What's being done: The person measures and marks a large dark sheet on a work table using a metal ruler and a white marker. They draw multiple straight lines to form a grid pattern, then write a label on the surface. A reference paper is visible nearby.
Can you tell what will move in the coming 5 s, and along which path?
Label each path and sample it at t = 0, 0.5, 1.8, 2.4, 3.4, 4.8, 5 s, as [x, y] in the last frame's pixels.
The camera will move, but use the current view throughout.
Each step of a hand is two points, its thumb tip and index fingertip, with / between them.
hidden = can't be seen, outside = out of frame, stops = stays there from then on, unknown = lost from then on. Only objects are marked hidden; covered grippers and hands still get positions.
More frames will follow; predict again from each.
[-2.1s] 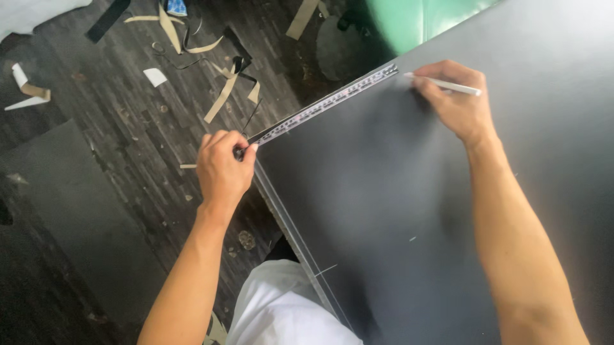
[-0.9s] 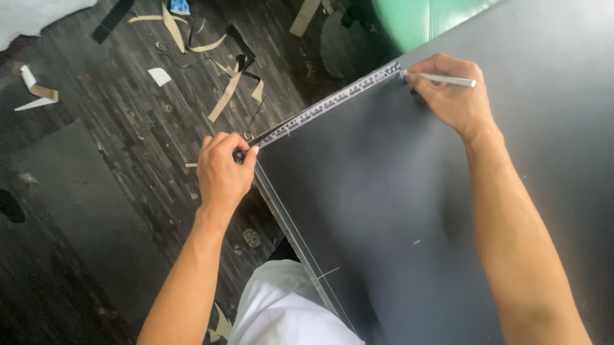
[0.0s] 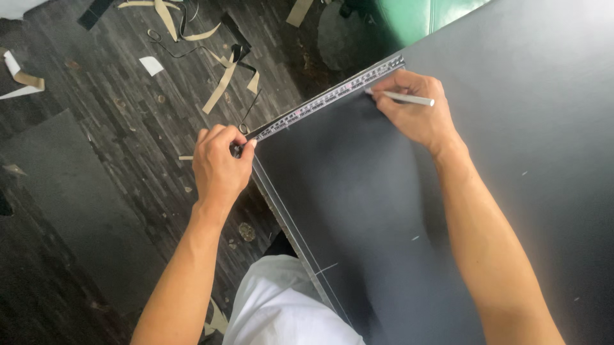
black tape measure: [237, 149] [241, 150] [241, 152] [247, 137] [247, 131] [242, 124] [245, 123]
white marker: [402, 97] [401, 93] [358, 120] [420, 128] [397, 83] [453, 39] [457, 41]
left hand: [254, 143]/[242, 147] [257, 143]/[245, 147] [258, 145]/[247, 148] [262, 131]/[251, 135] [262, 127]/[251, 131] [259, 116]/[248, 122] [259, 118]/[248, 123]
right hand: [379, 97]/[377, 90] [378, 95]/[375, 90] [340, 122]/[337, 113] [404, 114]/[404, 99] [381, 71]/[379, 55] [432, 39]/[428, 37] [431, 40]/[426, 36]

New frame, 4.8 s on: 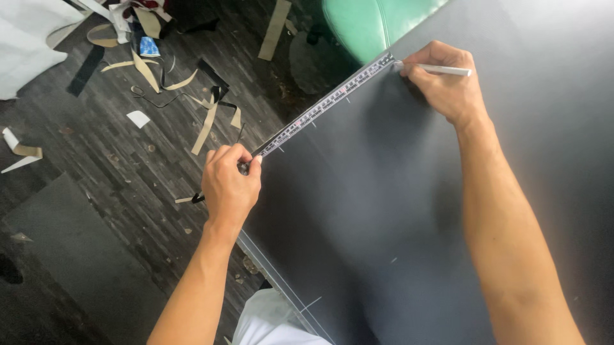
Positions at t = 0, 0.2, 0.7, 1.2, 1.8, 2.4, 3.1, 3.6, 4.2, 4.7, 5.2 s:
black tape measure: [245, 167] [247, 167] [273, 184] [414, 341] outside outside outside outside outside outside outside
white marker: [436, 69] [441, 70] [512, 184] outside [561, 308] [558, 318] [554, 314] [586, 290] [576, 285] [582, 284] [584, 279]
left hand: [261, 157]/[250, 164] [261, 159]/[251, 165] [283, 168]/[271, 173] [397, 306]/[383, 311] [431, 319]/[421, 325] [431, 319]/[422, 323] [428, 316]/[419, 320] [429, 318]/[420, 324] [432, 319]/[424, 324] [435, 319]/[426, 323] [426, 314]/[417, 321]
right hand: [416, 70]/[412, 69] [416, 71]/[411, 68] [498, 166]/[496, 160] [588, 321]/[590, 313] [550, 292]/[550, 276] [539, 292]/[546, 279] [538, 291]/[543, 277] [568, 278]/[562, 270] [558, 273]/[554, 266] [560, 270]/[556, 263] [569, 272]/[561, 262]

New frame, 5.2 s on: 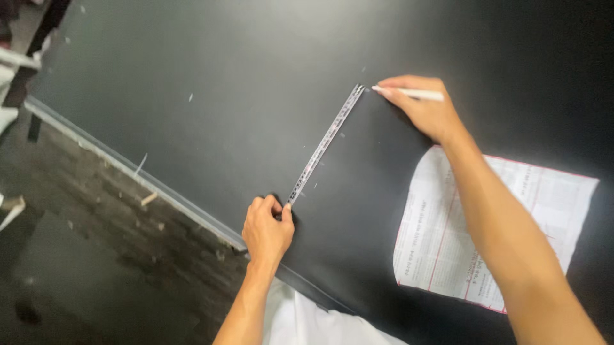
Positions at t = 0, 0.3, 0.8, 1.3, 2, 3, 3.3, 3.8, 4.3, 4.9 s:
black tape measure: [278, 214] [289, 224] [384, 199] [476, 175] stops
white marker: [411, 93] [563, 233] outside outside [371, 281] [294, 255] [299, 255] [298, 254] [298, 259] [302, 257]
long metal ruler: hidden outside [613, 233] [599, 245] [434, 135] [359, 107] [368, 103] [371, 91] [364, 107] [368, 101]
left hand: [289, 207]/[277, 217] [303, 214]/[291, 221] [434, 213]/[437, 194] [400, 189]/[418, 170] [329, 137]/[341, 122] [374, 62]/[388, 32] [373, 76]/[391, 42] [371, 75]/[389, 40] [367, 79]/[385, 45] [368, 78]/[385, 43]
right hand: [389, 95]/[385, 90] [556, 214]/[545, 206] [526, 338]/outside outside [355, 257]/[370, 252] [286, 235]/[304, 228] [292, 234]/[309, 228] [293, 233]/[307, 225] [293, 237]/[307, 231] [296, 237]/[308, 229]

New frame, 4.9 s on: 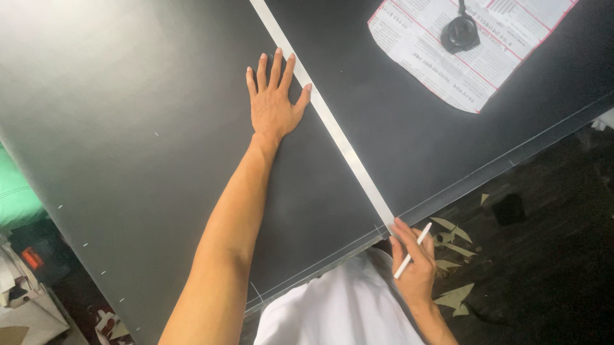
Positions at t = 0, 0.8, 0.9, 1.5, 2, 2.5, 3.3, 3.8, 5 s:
white marker: [413, 250] [449, 238] [434, 213] [381, 162] [314, 78] [443, 298] [332, 318] [319, 315] [346, 293]
long metal ruler: [322, 110] [330, 118] [332, 120] [323, 118] [316, 129] [331, 147] [220, 195] [222, 208] [192, 152]
left hand: [309, 88]/[292, 56] [323, 100]/[296, 58] [328, 112]/[294, 57] [323, 127]/[286, 61] [320, 144]/[285, 77] [326, 147]/[287, 75] [215, 174]/[172, 132] [208, 184]/[163, 134] [183, 183]/[125, 131]
right hand: [392, 240]/[393, 227] [447, 226]/[435, 207] [431, 197]/[412, 186] [362, 157]/[362, 151] [303, 80]/[302, 80] [421, 289]/[415, 280] [311, 316]/[308, 316] [296, 308]/[293, 306] [327, 284]/[328, 282]

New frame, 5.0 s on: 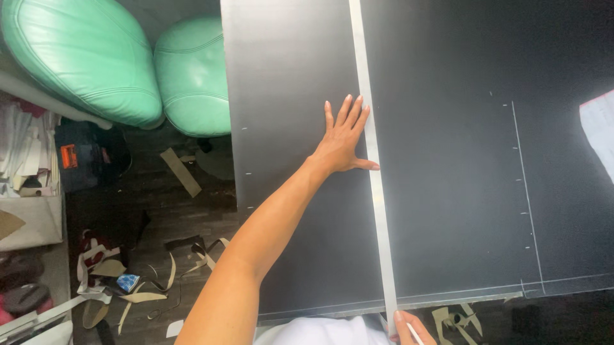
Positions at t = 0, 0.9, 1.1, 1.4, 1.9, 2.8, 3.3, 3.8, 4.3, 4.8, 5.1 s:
white marker: [414, 334] [409, 331] [409, 326] [408, 321] [406, 319] [400, 248] [397, 175] [402, 248] [419, 327] [565, 262] [559, 133]
long metal ruler: [371, 149] [378, 171] [375, 156] [373, 148] [371, 160] [366, 171] [368, 161] [374, 168] [375, 157] [365, 133] [352, 124]
left hand: [377, 171]/[364, 107] [377, 172]/[375, 100] [377, 168]/[372, 95] [375, 165]/[369, 92] [371, 168]/[364, 97] [363, 172]/[363, 100] [365, 173]/[365, 101] [370, 176]/[371, 105] [387, 181]/[370, 120] [343, 128]/[328, 113] [316, 125]/[295, 118]
right hand: [399, 316]/[394, 315] [392, 308]/[386, 305] [392, 305]/[387, 302] [391, 298]/[387, 295] [389, 298]/[383, 296] [399, 246]/[394, 236] [391, 166]/[384, 165] [398, 245]/[391, 251] [411, 303]/[399, 303] [555, 245]/[549, 254] [544, 132]/[544, 134]

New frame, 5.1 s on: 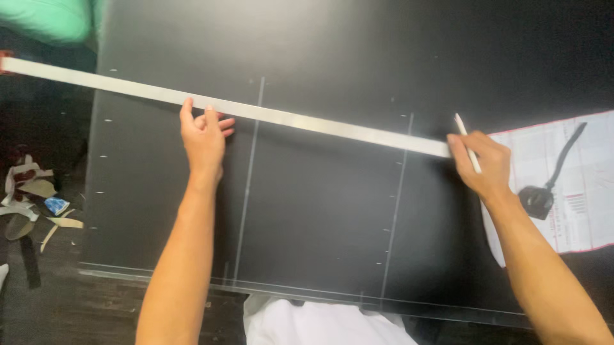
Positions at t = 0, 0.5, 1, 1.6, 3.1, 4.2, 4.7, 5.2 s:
white marker: [467, 144] [457, 132] [458, 129] [447, 126] [465, 100] [170, 14] [340, 72] [457, 72]
long metal ruler: [245, 110] [272, 86] [278, 73] [276, 76] [257, 72] [322, 101] [257, 77] [267, 60]
left hand: [209, 108]/[194, 98] [224, 82]/[199, 66] [234, 68]/[209, 52] unknown
right hand: [453, 140]/[455, 143] [439, 134]/[439, 128] [442, 128]/[441, 125] [437, 126]/[432, 119] [451, 95]/[447, 82] [161, 14]/[167, 21] [329, 73]/[333, 78] [439, 79]/[436, 71]

